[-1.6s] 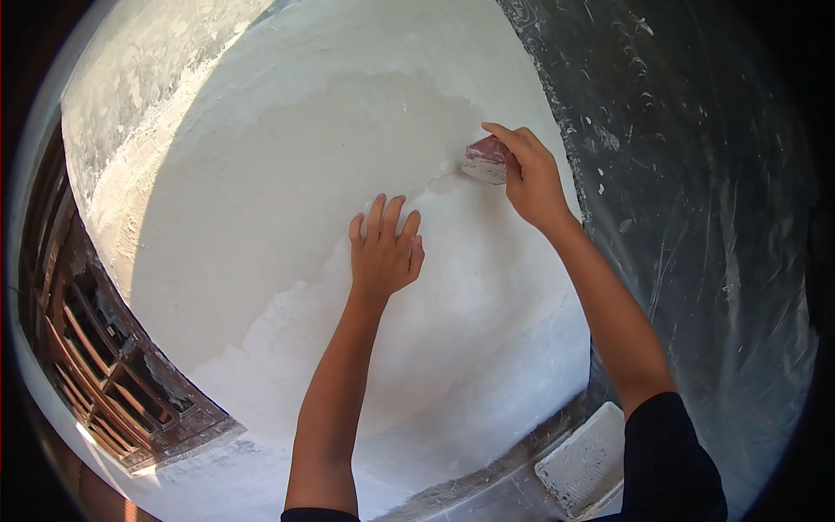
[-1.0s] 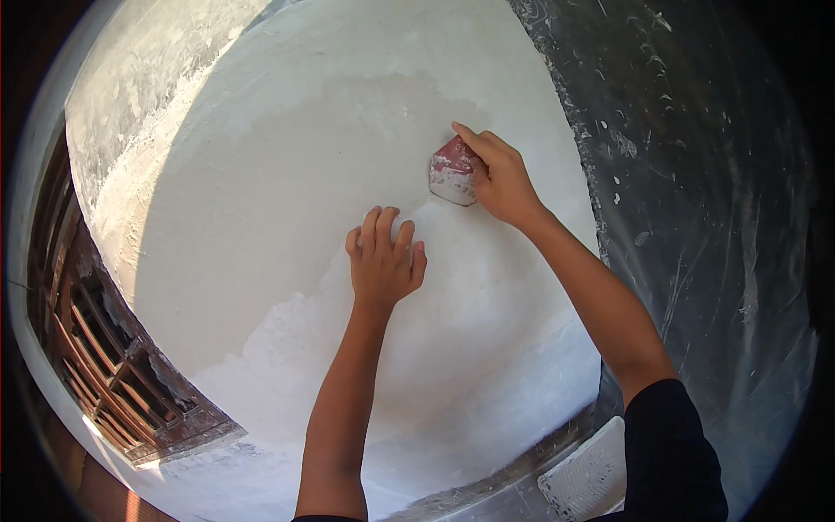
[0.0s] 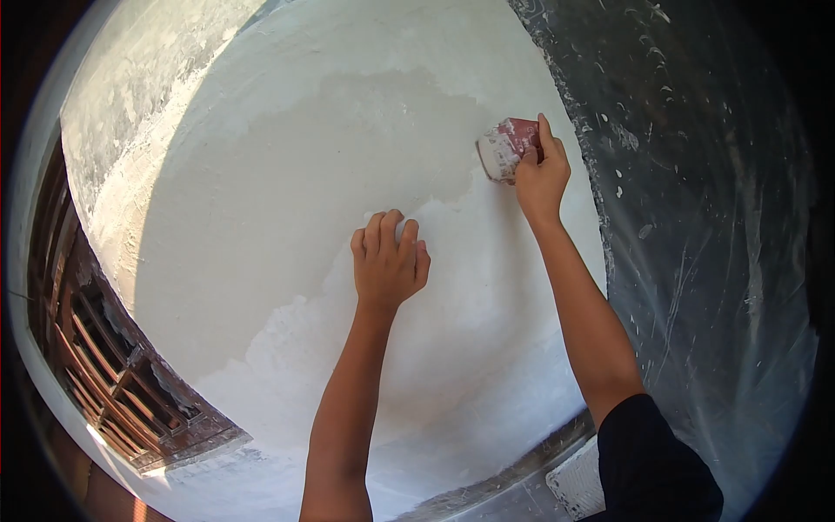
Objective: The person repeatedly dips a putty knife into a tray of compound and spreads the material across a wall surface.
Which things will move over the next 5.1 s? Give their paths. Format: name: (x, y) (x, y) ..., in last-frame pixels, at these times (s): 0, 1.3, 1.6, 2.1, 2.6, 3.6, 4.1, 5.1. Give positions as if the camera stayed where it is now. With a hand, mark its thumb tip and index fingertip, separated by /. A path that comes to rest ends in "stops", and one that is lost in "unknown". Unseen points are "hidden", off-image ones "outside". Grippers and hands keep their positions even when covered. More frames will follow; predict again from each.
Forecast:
red putty knife smeared with white compound: (508, 149) (476, 153) (496, 148) (451, 169) (522, 136) (515, 150) (475, 160) (573, 319)
left hand: (415, 245)/(410, 224) (416, 243)/(412, 223) (417, 246)/(413, 225) (418, 247)/(413, 225) (418, 248)/(414, 227) (418, 248)/(415, 228) (418, 245)/(413, 226) (528, 381)/(534, 367)
right hand: (528, 152)/(536, 116) (503, 153)/(503, 111) (519, 152)/(526, 112) (477, 164)/(470, 126) (535, 139)/(546, 108) (533, 151)/(545, 120) (498, 156)/(501, 117) (591, 315)/(593, 296)

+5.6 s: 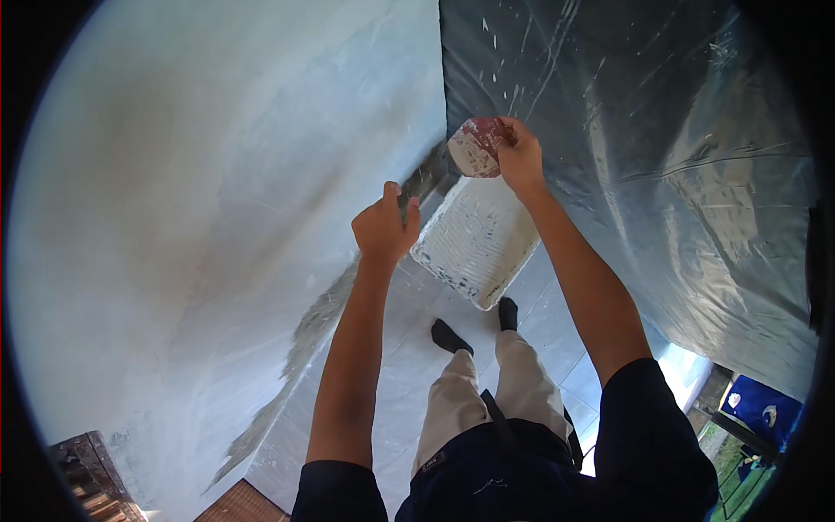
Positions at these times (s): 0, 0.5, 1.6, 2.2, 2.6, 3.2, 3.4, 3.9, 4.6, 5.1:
red putty knife smeared with white compound: (479, 146) (506, 197) (518, 216) (517, 217) (514, 218) (508, 209) (509, 211) (509, 222) (483, 243) (431, 191)
left hand: (411, 203)/(396, 193) (447, 247)/(438, 234) (459, 274)/(426, 266) stops
right hand: (498, 139)/(496, 122) (521, 190)/(517, 179) (529, 212)/(523, 199) (526, 209)/(523, 197) (522, 212)/(517, 200) (517, 201)/(509, 188) (516, 201)/(512, 189) (516, 213)/(509, 203) (489, 233)/(482, 225) (447, 184)/(440, 175)

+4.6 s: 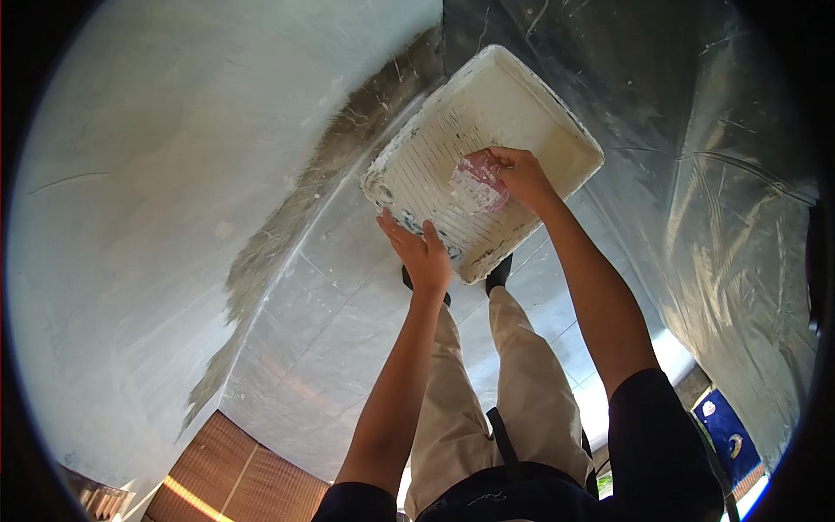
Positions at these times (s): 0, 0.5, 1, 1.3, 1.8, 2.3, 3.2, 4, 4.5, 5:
red putty knife smeared with white compound: (480, 181) (387, 89) hidden hidden hidden hidden hidden hidden hidden hidden
left hand: (429, 223)/(386, 209) (299, 181)/(238, 152) unknown
right hand: (492, 168)/(482, 154) (420, 78)/(409, 61) unknown

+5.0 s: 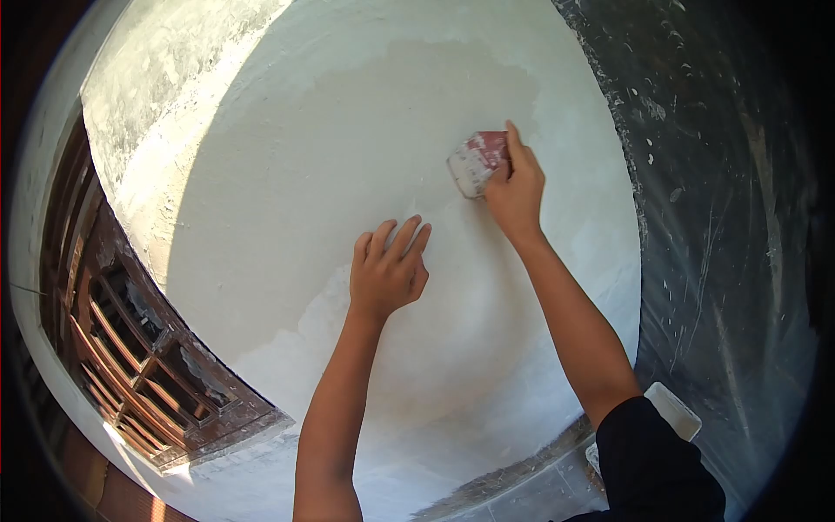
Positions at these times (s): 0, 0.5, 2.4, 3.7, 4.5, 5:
red putty knife smeared with white compound: (479, 163) (454, 171) (496, 167) (510, 171) (463, 185) (519, 214)
right hand: (503, 163)/(508, 119) (483, 173)/(482, 124) (518, 171)/(532, 131) (531, 179)/(549, 142) (490, 182)/(490, 142) (540, 212)/(547, 176)

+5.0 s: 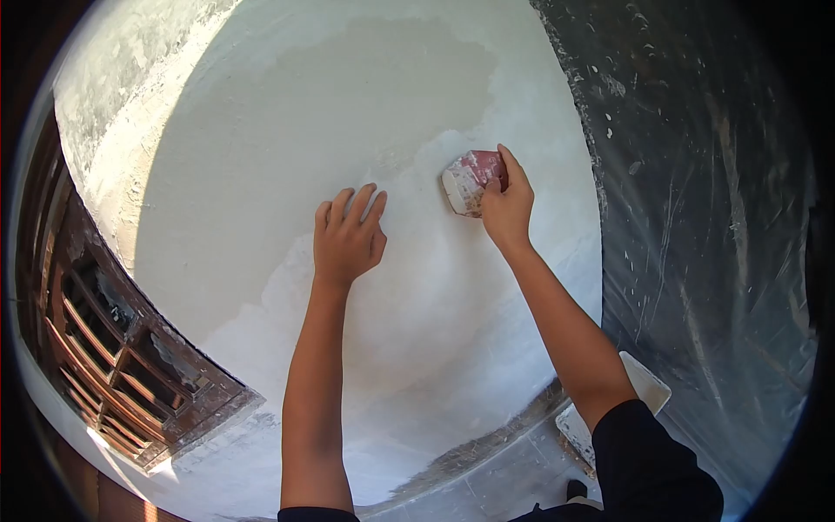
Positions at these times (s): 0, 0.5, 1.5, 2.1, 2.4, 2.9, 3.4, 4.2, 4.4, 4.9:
red putty knife smeared with white compound: (474, 181) (470, 170) (431, 164) (497, 263) (550, 326) (596, 407) (585, 439) (596, 432) (608, 421) (639, 393)
left hand: (368, 225)/(382, 195) (372, 230)/(377, 200) (374, 237)/(374, 207) (450, 293)/(453, 271) (508, 350)/(511, 331) (559, 412)/(562, 405) (559, 438)/(554, 431) (563, 432)/(557, 437) (567, 428)/(563, 434) (574, 431)/(566, 435)
right hand: (494, 180)/(501, 146) (490, 171)/(500, 141) (454, 159)/(448, 123) (517, 258)/(511, 231) (563, 318)/(560, 297) (607, 405)/(603, 395) (591, 446)/(590, 443) (600, 440)/(597, 433) (617, 422)/(619, 412) (646, 390)/(646, 381)

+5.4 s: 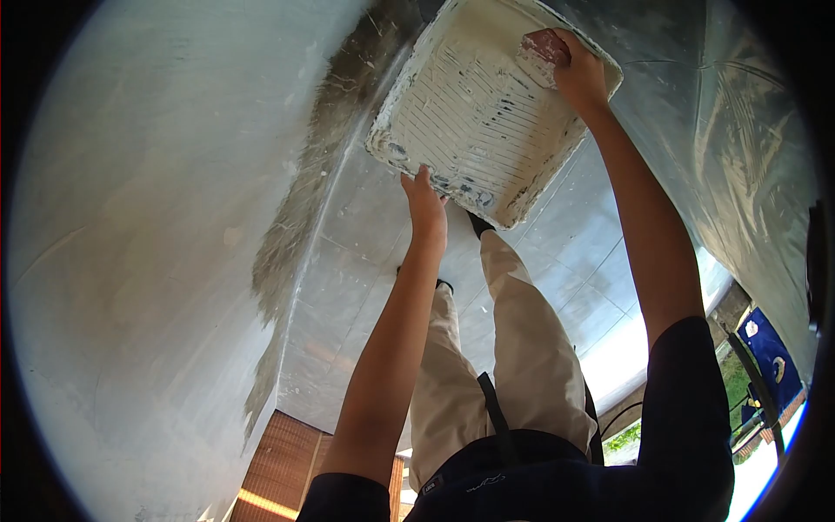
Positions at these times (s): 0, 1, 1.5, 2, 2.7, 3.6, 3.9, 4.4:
red putty knife smeared with white compound: (543, 56) (536, 64) (504, 96) outside hidden hidden hidden hidden
left hand: (421, 163)/(411, 162) (422, 165)/(411, 164) (394, 176)/(376, 174) unknown
right hand: (557, 51)/(552, 29) (553, 63)/(547, 42) (516, 90)/(509, 72) outside unknown

